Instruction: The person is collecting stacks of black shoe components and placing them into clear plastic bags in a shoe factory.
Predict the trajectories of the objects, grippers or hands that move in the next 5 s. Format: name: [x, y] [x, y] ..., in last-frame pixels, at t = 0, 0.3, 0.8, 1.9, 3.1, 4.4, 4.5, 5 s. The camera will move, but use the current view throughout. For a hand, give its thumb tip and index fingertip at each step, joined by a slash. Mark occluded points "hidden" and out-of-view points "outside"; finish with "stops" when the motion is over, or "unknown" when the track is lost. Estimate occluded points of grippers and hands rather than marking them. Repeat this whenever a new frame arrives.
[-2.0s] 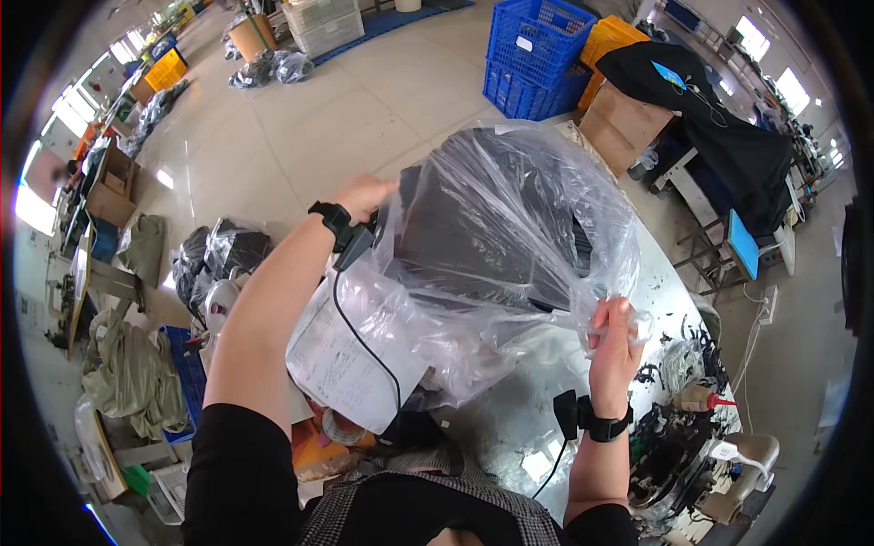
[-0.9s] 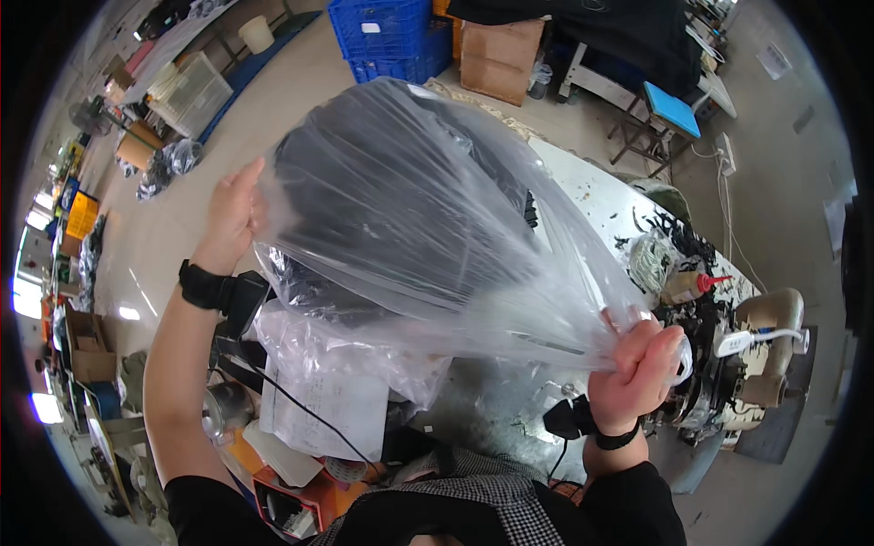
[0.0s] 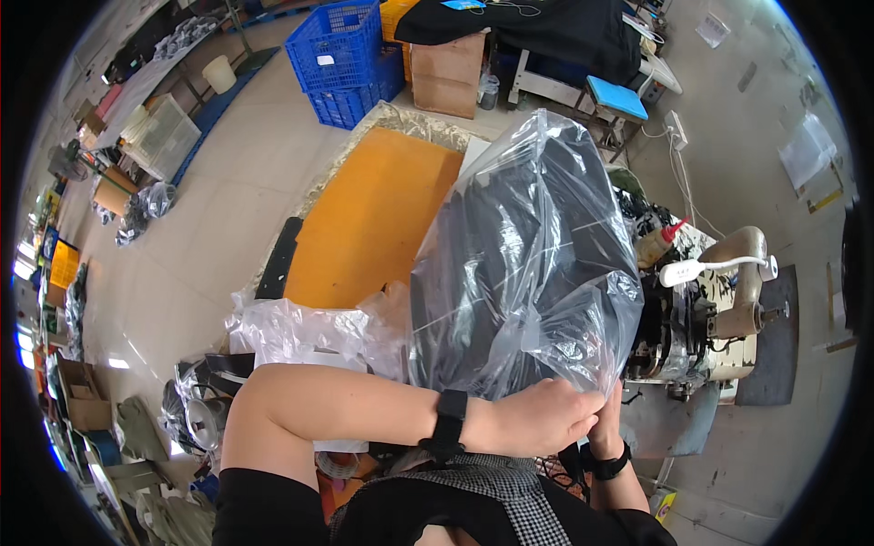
clear plastic bag: [526, 259] [540, 289] [538, 273] [528, 358] [508, 340] [513, 340] [506, 340] [499, 373]
bundled stacks of black shoe components: [522, 273] [531, 296] [526, 283] [516, 352] [510, 342] [510, 342] [510, 342] [508, 366]
left hand: [592, 425]/[578, 420] [562, 255]/[542, 253] [504, 195]/[492, 172] [381, 342]/[369, 345] [379, 293]/[366, 260] [390, 282]/[379, 274] [385, 281]/[373, 285] [372, 316]/[359, 352]
right hand: [600, 376]/[590, 349] [607, 384]/[580, 366] [547, 401]/[551, 395] [651, 432]/[648, 436] [674, 210]/[671, 186] [667, 206]/[669, 196] [653, 234]/[659, 233] [581, 437]/[601, 435]

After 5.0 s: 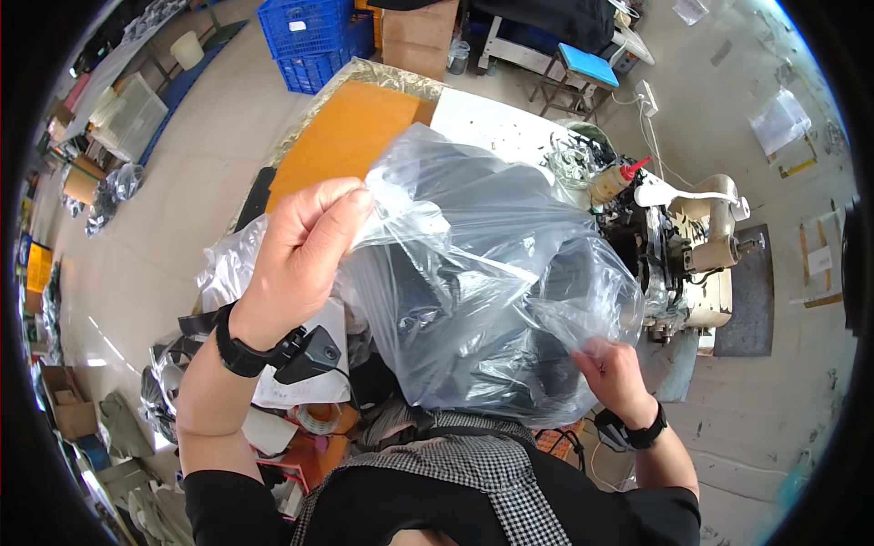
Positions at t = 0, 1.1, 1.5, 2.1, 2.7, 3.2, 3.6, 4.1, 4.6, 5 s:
clear plastic bag: [485, 280] [455, 276] [593, 364] [415, 326] [388, 312] [378, 258] [383, 272] [388, 288] stops
bundled stacks of black shoe components: [489, 289] [420, 332] [534, 368] [487, 327] [476, 310] [476, 273] [469, 278] [476, 285] stops
left hand: [360, 196]/[343, 241] [172, 53]/[178, 112] [445, 431]/[417, 231] [298, 376]/[292, 342] [157, 342]/[162, 304] [211, 280]/[210, 236] [210, 316]/[195, 269] [229, 338]/[219, 293] [208, 320]/[188, 275] [219, 330]/[195, 282]

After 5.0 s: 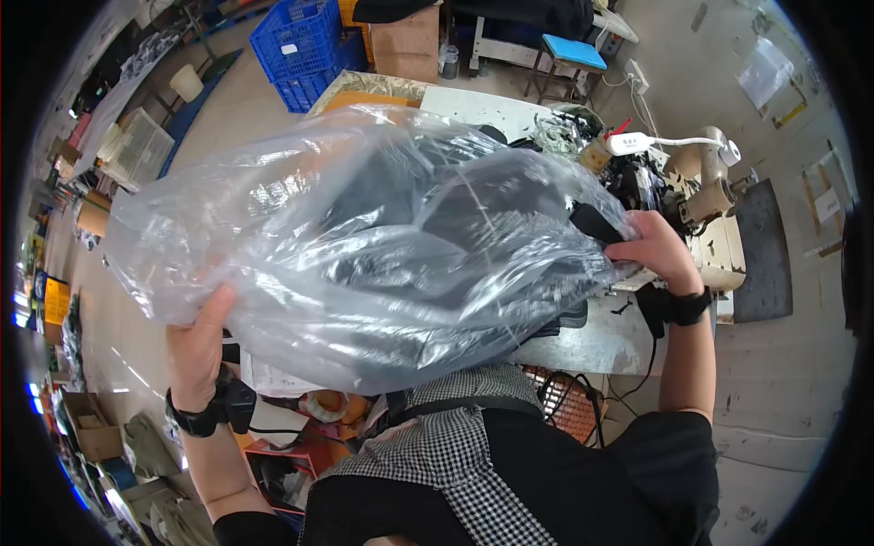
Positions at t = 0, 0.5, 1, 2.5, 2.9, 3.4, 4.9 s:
clear plastic bag: [369, 246] [351, 237] [256, 179] [192, 297] [185, 281] [194, 337] [221, 498]
bundled stacks of black shoe components: [462, 248] [462, 248] [462, 248] [490, 246] [474, 248] [470, 270] [651, 372]
left hand: [221, 296]/[203, 258] [172, 254]/[178, 238] [112, 225]/[137, 188] [92, 281]/[93, 259] [63, 305]/[67, 285] [85, 401]/[83, 379] unknown
right hand: [611, 255]/[614, 241] [565, 243]/[553, 234] [392, 351]/[373, 247] [494, 357]/[487, 308] [494, 343]/[491, 297] [503, 311]/[553, 275] [549, 298]/[575, 282]

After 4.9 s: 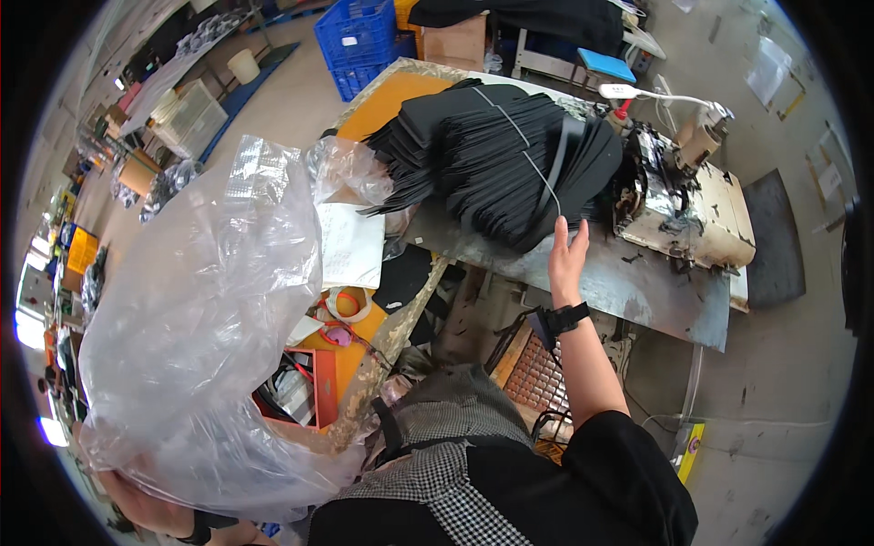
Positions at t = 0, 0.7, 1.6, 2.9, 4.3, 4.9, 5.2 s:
clear plastic bag: [212, 334] [507, 417] [645, 488] outside outside outside outside
left hand: [115, 446]/[87, 422] [315, 535]/[346, 482] [625, 515]/[639, 489] outside outside outside outside
right hand: [561, 220]/[586, 221] [473, 490]/[503, 454] [549, 540]/[563, 534] outside unknown

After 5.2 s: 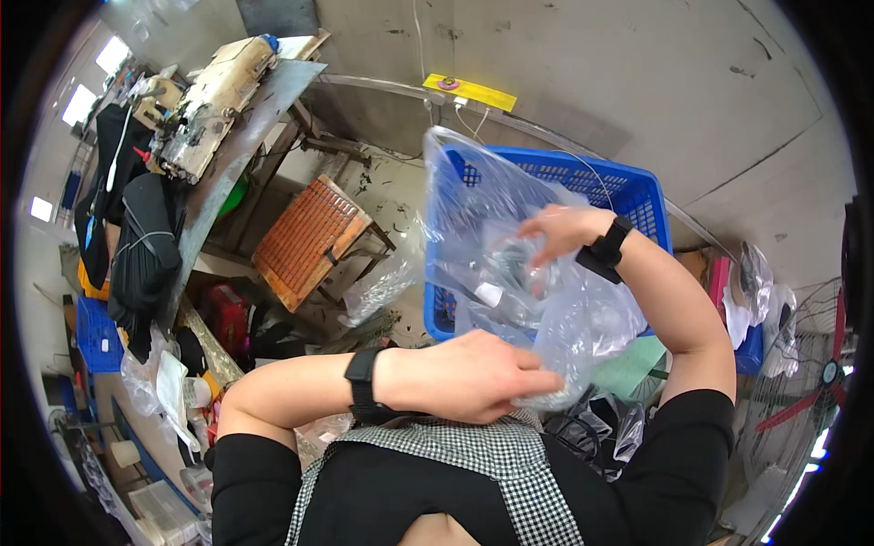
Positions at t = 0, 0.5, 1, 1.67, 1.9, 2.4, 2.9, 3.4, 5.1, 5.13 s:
clear plastic bag: [526, 266] [575, 216] [552, 199] [536, 202] [507, 179] [503, 225] [543, 260] [514, 269] [487, 216] [495, 234]
left hand: [506, 403]/[553, 383] [531, 288]/[535, 189] [516, 121]/[507, 92] [523, 72]/[520, 143] [441, 46]/[483, 142] [319, 154]/[332, 117] [410, 324]/[418, 281] [403, 319]/[400, 275] [431, 366]/[440, 355] [430, 359]/[437, 349]
right hand: [543, 261]/[528, 233] [558, 158]/[554, 98] [524, 307]/[524, 260] [513, 296]/[543, 259] [475, 312]/[489, 273] [652, 272]/[653, 268] [691, 202]/[694, 200] [614, 227]/[618, 191] [577, 126]/[561, 127] [618, 127]/[601, 127]

